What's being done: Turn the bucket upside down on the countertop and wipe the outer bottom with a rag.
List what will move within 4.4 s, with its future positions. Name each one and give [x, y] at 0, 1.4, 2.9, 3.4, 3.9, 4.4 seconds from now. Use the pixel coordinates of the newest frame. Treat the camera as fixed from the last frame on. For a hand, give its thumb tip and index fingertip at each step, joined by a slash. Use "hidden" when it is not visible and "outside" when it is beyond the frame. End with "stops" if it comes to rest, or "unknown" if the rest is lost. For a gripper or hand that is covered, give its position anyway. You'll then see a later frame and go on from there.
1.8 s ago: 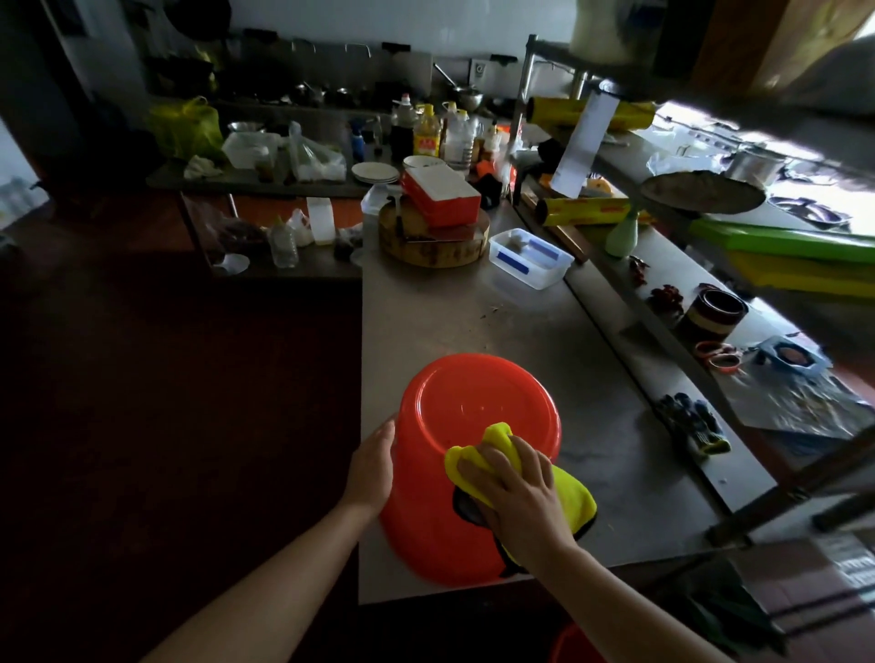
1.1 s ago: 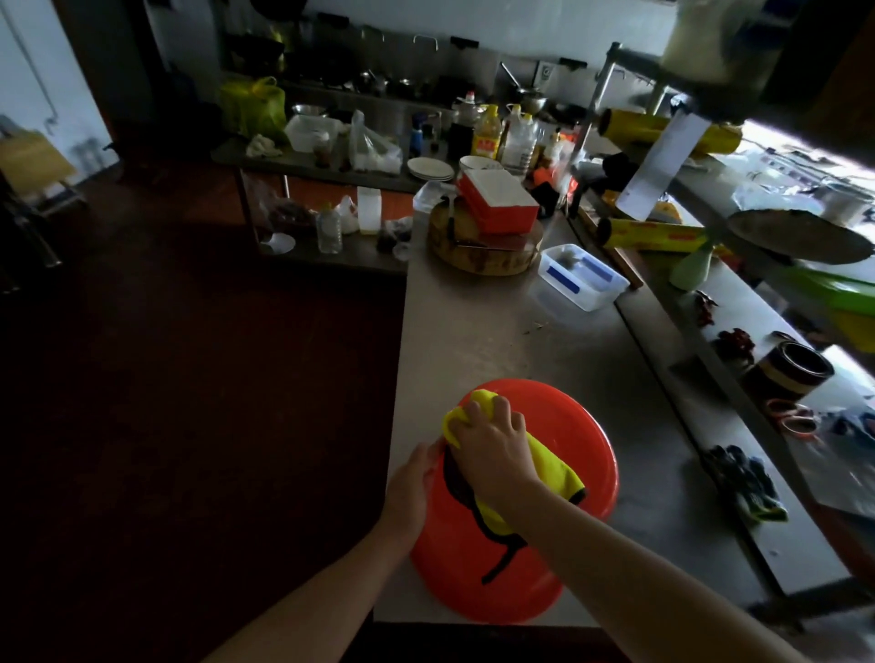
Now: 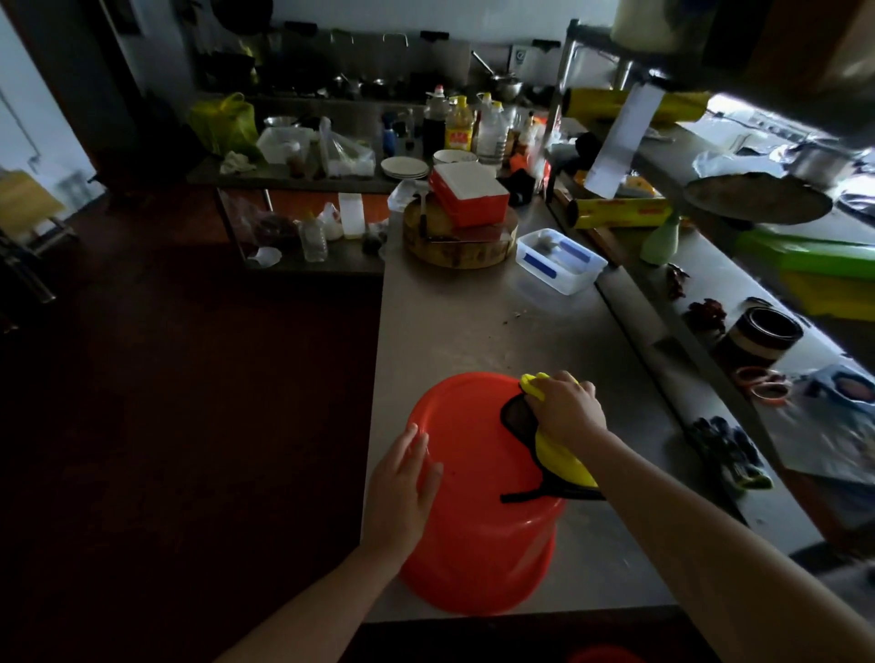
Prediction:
red plastic bucket: [481, 489] [490, 494] [468, 561] [483, 580] [493, 592] outside
yellow rag with black trim: [551, 444] [582, 474] [546, 605] [529, 614] [578, 565] outside
left hand: [439, 460]/[423, 429] [441, 444]/[412, 422] [406, 518]/[380, 503] [466, 555]/[417, 502] [491, 505]/[476, 429] outside/[511, 566]
right hand: [530, 397]/[527, 386] [541, 428]/[560, 397] [478, 539]/[489, 504] [498, 565]/[500, 506] [544, 509]/[546, 454] [562, 630]/[554, 570]

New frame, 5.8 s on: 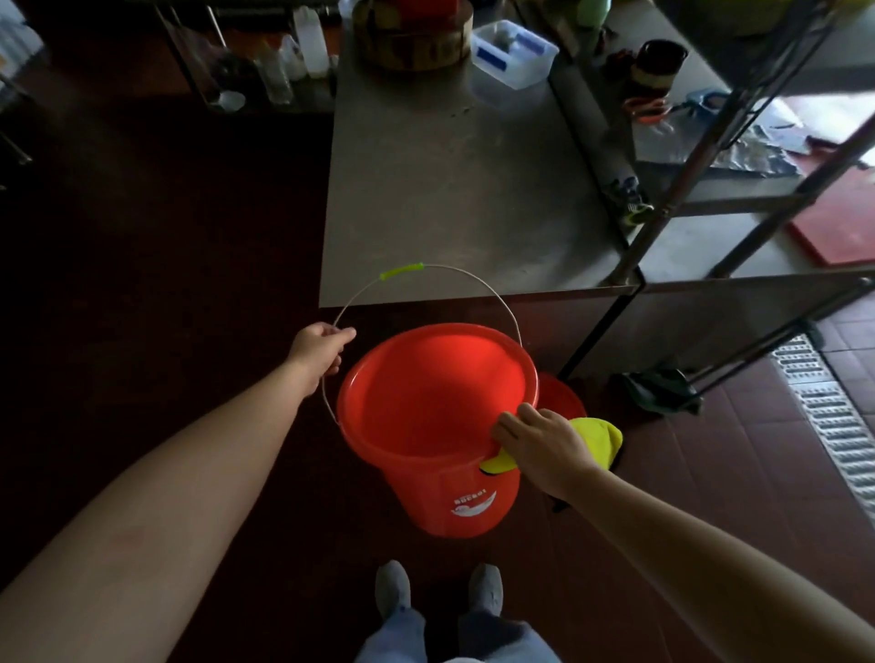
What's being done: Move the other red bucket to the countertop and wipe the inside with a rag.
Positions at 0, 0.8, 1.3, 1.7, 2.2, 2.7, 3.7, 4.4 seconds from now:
red plastic bucket: [440, 424] [445, 423] [426, 437] [424, 441] [430, 425] [422, 431] stops
yellow rag with black trim: [574, 446] [543, 452] [471, 435] [461, 437] [452, 430] [455, 436] [581, 444] [558, 411]
left hand: [355, 327]/[350, 334] [461, 395]/[456, 403] [419, 400]/[423, 401] [418, 408]/[424, 409] [424, 401]/[430, 400] [419, 413]/[424, 413] [530, 414]/[528, 404] [544, 406]/[539, 394]
right hand: [522, 455]/[506, 436] [491, 419]/[476, 372] [445, 409]/[439, 394] [443, 409]/[438, 399] [447, 407]/[442, 390] [448, 414]/[442, 396] [574, 422]/[574, 409] [569, 424]/[574, 390]

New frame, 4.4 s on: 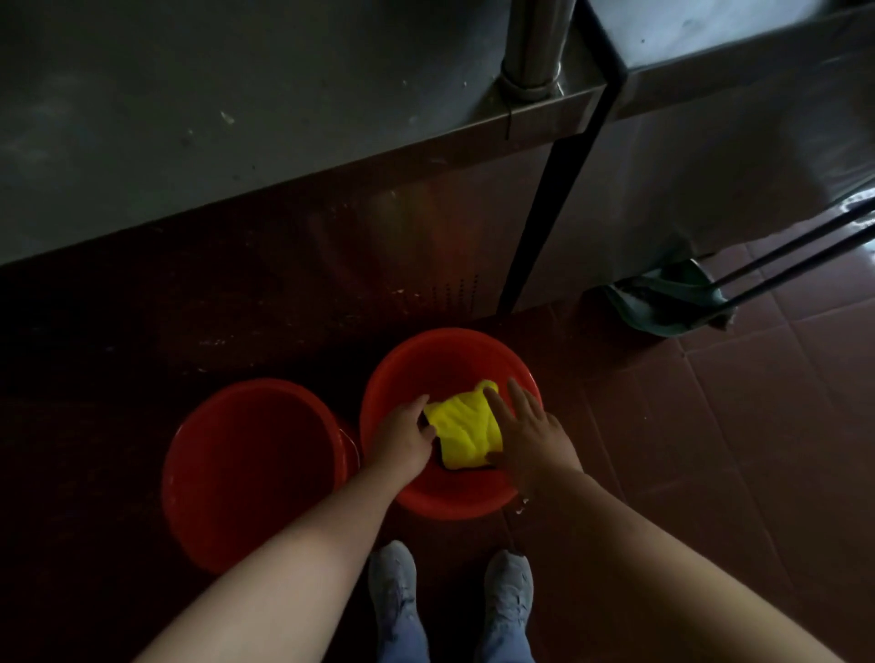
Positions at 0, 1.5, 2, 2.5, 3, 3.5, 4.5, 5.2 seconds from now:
yellow rag with black trim: [465, 428] [490, 500] hidden hidden hidden hidden outside outside
red plastic bucket: [450, 422] [498, 496] hidden hidden hidden hidden hidden hidden
left hand: [435, 424]/[429, 394] [253, 343]/[315, 395] unknown
right hand: [489, 453]/[492, 380] [771, 371]/[684, 418] unknown

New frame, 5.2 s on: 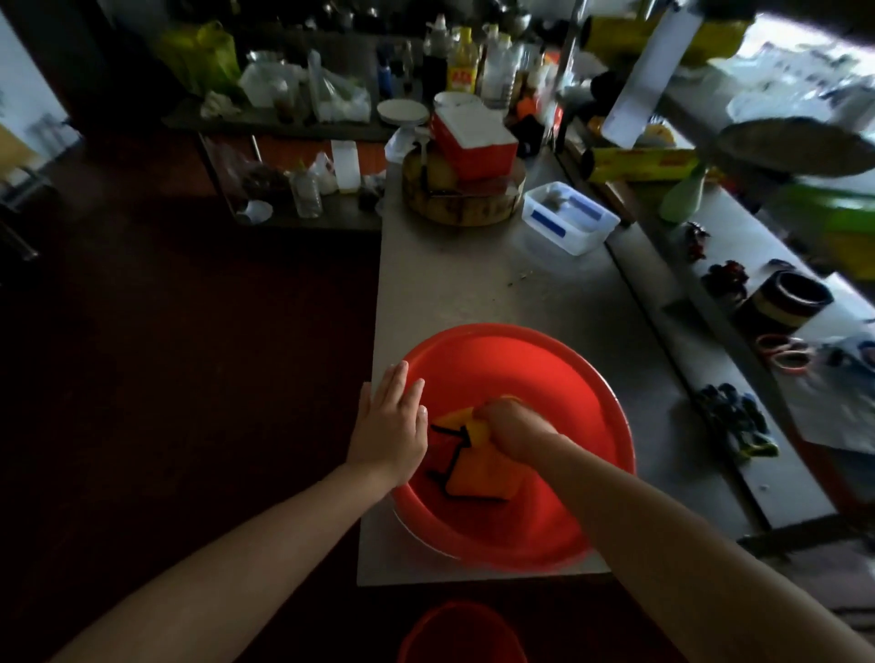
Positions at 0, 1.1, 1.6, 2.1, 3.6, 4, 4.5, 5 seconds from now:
yellow rag with black trim: [476, 458] [593, 428] [657, 405] [761, 501] [644, 556] [647, 527] [649, 559] [639, 565]
red plastic bucket: [509, 446] [508, 467] [508, 467] [512, 476] [525, 459] [523, 457] [528, 463] [526, 455]
left hand: [422, 404]/[419, 372] [586, 395]/[580, 400] [572, 455]/[561, 416] [541, 545]/[529, 508] [513, 568]/[506, 526] [469, 540]/[479, 516] [486, 550]/[500, 530] [544, 580]/[524, 532]
right hand: [485, 421]/[474, 412] [599, 357]/[588, 372] [695, 338]/[682, 351] [786, 419]/[763, 437] [548, 609]/[534, 529] [593, 588]/[569, 516] [593, 592]/[569, 520] [580, 586]/[559, 519]

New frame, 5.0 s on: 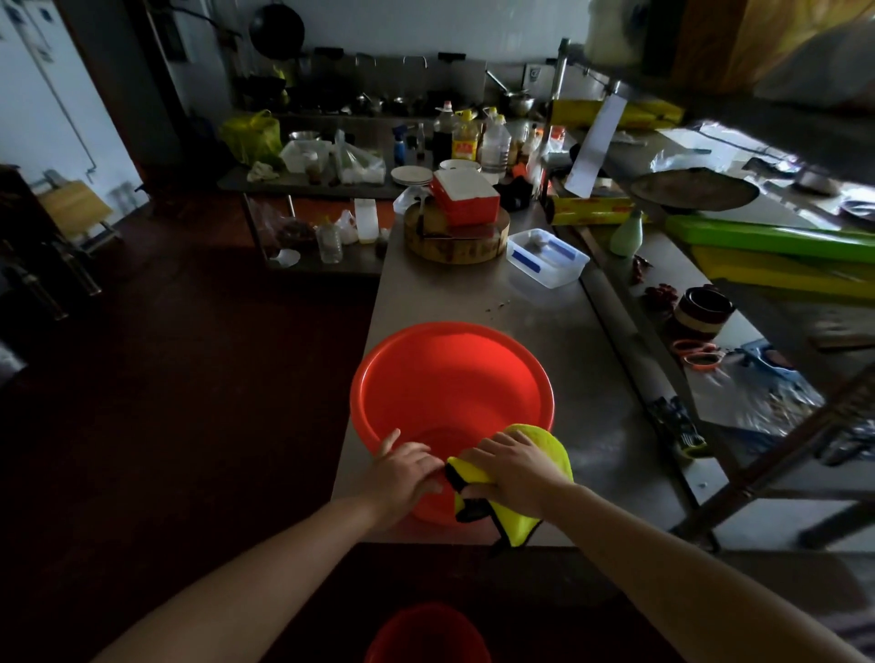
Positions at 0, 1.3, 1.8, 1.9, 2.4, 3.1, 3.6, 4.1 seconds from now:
yellow rag with black trim: [517, 481] [540, 464] [548, 476] [548, 470] [550, 462] [539, 458] [535, 473] [525, 535]
red plastic bucket: [453, 416] [470, 414] [473, 422] [476, 418] [475, 416] [472, 406] [475, 409] [486, 444]
left hand: [438, 483]/[439, 464] [416, 459]/[424, 441] [419, 465]/[431, 447] [421, 463]/[431, 441] [420, 458]/[429, 438] [418, 444]/[427, 426] [456, 487]/[457, 463] [453, 588]/[450, 559]
right hand: [465, 489]/[464, 452] [504, 482]/[502, 447] [507, 490]/[503, 454] [503, 483]/[501, 450] [511, 477]/[508, 447] [503, 461]/[498, 436] [490, 464]/[496, 450] [467, 502]/[478, 476]

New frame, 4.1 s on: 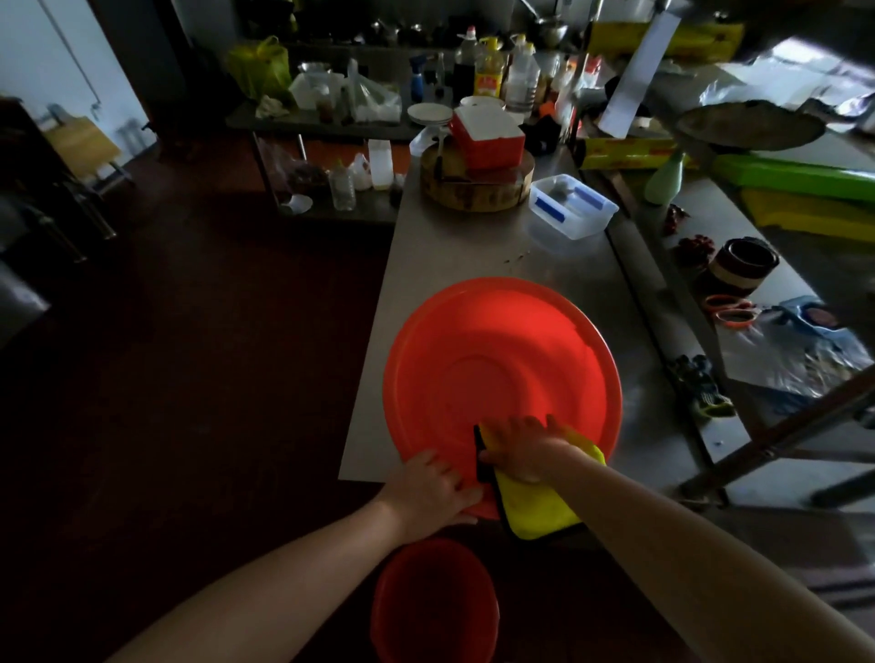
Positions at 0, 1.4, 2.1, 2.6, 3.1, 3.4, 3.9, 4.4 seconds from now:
yellow rag with black trim: [537, 485] [525, 481] [536, 471] [553, 474] [534, 506] [542, 514] [579, 516] [539, 538]
red plastic bucket: [500, 396] [535, 440] [526, 426] [532, 438] [530, 449] [543, 445] [542, 445] [525, 436]
left hand: [464, 531]/[462, 504] [496, 570]/[451, 538] [514, 572]/[465, 543] [508, 576]/[458, 546] [497, 590]/[459, 547] [503, 584]/[471, 542] [516, 580]/[472, 547] [492, 583]/[464, 543]
right hand: [481, 451]/[492, 427] [501, 473]/[511, 465] [500, 477]/[513, 470] [529, 478]/[537, 469] [520, 527]/[533, 533] [507, 508]/[514, 492] [536, 520]/[548, 497] [502, 526]/[507, 506]

